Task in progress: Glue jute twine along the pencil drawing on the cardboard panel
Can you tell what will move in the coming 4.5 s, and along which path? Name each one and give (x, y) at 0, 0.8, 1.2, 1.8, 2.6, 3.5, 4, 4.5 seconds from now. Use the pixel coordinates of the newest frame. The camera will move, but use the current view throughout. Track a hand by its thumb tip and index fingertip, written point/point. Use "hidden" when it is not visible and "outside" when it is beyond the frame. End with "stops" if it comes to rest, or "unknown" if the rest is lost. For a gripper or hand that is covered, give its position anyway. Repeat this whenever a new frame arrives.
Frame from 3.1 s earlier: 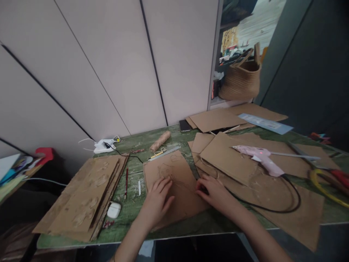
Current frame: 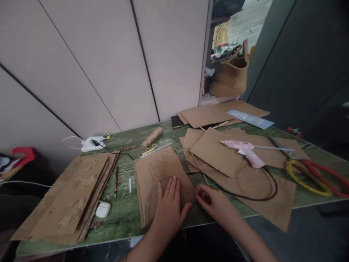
scissors with red and yellow handles: (291, 158) (291, 158) (291, 158) (291, 158) (291, 158) hidden hidden (253, 214)
strand of jute twine: (185, 186) (189, 190) (189, 189) (190, 190) (177, 183) (181, 182) (191, 190) (193, 194)
left hand: (189, 201)/(180, 181) (193, 207)/(185, 185) (194, 207)/(185, 185) (195, 206)/(185, 185) (150, 193)/(150, 195) (206, 201)/(208, 204) (192, 191)/(193, 195) (193, 196)/(195, 198)
right hand: (197, 196)/(198, 199) (197, 197)/(199, 201) (199, 198)/(200, 197) (199, 201)/(199, 199) (208, 196)/(209, 198) unknown

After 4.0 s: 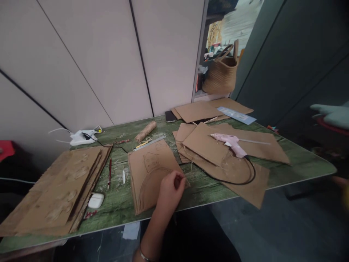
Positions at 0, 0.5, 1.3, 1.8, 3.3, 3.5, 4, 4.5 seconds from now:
scissors with red and yellow handles: hidden (235, 196) (223, 188) (219, 186) (222, 193) (221, 191) stops
strand of jute twine: (182, 178) (184, 182) (182, 182) (183, 183) (183, 187) (184, 188) (183, 187) (178, 176)
left hand: (184, 179)/(184, 182) (184, 183)/(186, 186) (181, 185)/(180, 187) (183, 185)/(182, 188) (183, 185)/(182, 190) (186, 188)/(184, 192) (185, 188)/(183, 191) (180, 177)/(179, 180)

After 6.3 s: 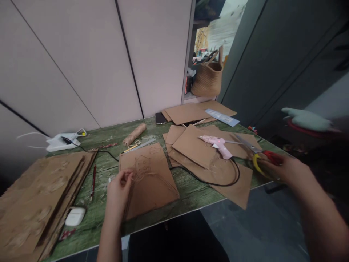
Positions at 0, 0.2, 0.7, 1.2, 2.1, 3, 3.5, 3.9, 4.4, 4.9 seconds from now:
scissors with red and yellow handles: (255, 151) (252, 153) (241, 159) stops
pink hot glue gun: (218, 143) (218, 143) (217, 142) (220, 129) (210, 184) (192, 187) (197, 193) (191, 190) (193, 194) (200, 191)
strand of jute twine: (153, 174) (158, 176) (158, 176) (158, 178) (161, 177) (166, 182) stops
left hand: (132, 174)/(133, 174) (127, 181)/(132, 172) (158, 197)/(166, 192) (159, 195)/(166, 189) (174, 188)/(175, 191) (164, 185)/(166, 184) stops
right hand: (257, 160)/(263, 157) (255, 161)/(261, 162) (215, 144)/(220, 147) (221, 131)/(220, 137) (208, 192)/(222, 205) (190, 196)/(202, 203) (197, 203)/(197, 200) (190, 200)/(187, 197) (193, 205)/(187, 198) (200, 205)/(203, 208)

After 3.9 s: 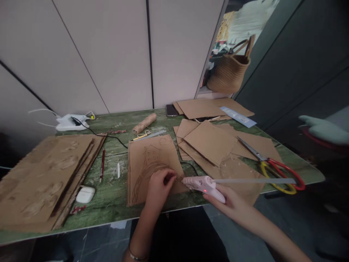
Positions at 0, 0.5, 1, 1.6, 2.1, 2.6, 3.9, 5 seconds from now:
pink hot glue gun: (204, 184) (205, 189) (214, 186) (207, 189) (212, 194) hidden (222, 152) (222, 152)
strand of jute twine: (176, 175) (176, 175) (176, 174) (176, 175) (176, 174) (176, 176) (180, 178) (181, 180)
left hand: (173, 176)/(176, 177) (174, 177)/(176, 177) (174, 177)/(176, 177) (174, 177)/(176, 177) (174, 177)/(176, 177) (173, 181)/(178, 181) (169, 188)/(180, 179) (170, 189)/(180, 181)
right hand: (203, 194)/(197, 191) (205, 199)/(197, 191) (213, 200)/(214, 203) (205, 199)/(200, 199) (210, 205)/(213, 211) unknown

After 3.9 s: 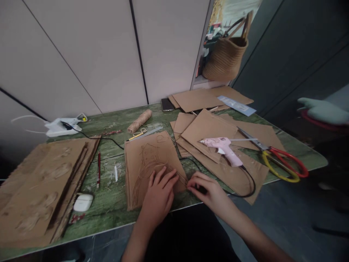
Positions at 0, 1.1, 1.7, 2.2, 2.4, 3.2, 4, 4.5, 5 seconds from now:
strand of jute twine: (179, 177) (180, 179) (181, 177) (171, 169) (180, 183) (164, 168) (161, 167) (162, 167) (162, 176)
left hand: (169, 188)/(180, 178) (170, 189)/(180, 179) (170, 189)/(181, 180) (168, 186)/(173, 179) (179, 195)/(180, 187) (148, 183)/(151, 179) (139, 179)/(142, 176) (139, 176)/(142, 177) (152, 188)/(155, 186)
right hand: (188, 185)/(188, 191) (189, 193)/(188, 196) (191, 184)/(188, 185) (194, 180)/(201, 183) (191, 188)/(194, 190) (197, 180)/(198, 191) (190, 185)/(185, 179) (193, 185)/(187, 179) (181, 182)/(174, 172)

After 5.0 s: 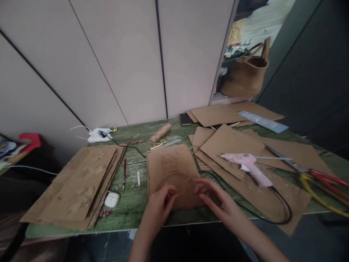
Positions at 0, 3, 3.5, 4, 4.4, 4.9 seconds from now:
strand of jute twine: (183, 184) (175, 171) stops
white earbud case: (112, 199) hidden (174, 128) (176, 129) (176, 128) (174, 125)
white earbud: hidden (168, 126) (175, 120) (178, 119) (178, 119) hidden
right hand: (202, 191)/(195, 182) (165, 125)/(168, 130) (175, 120)/(175, 121) (178, 118)/(179, 122) (178, 119)/(178, 121) unknown

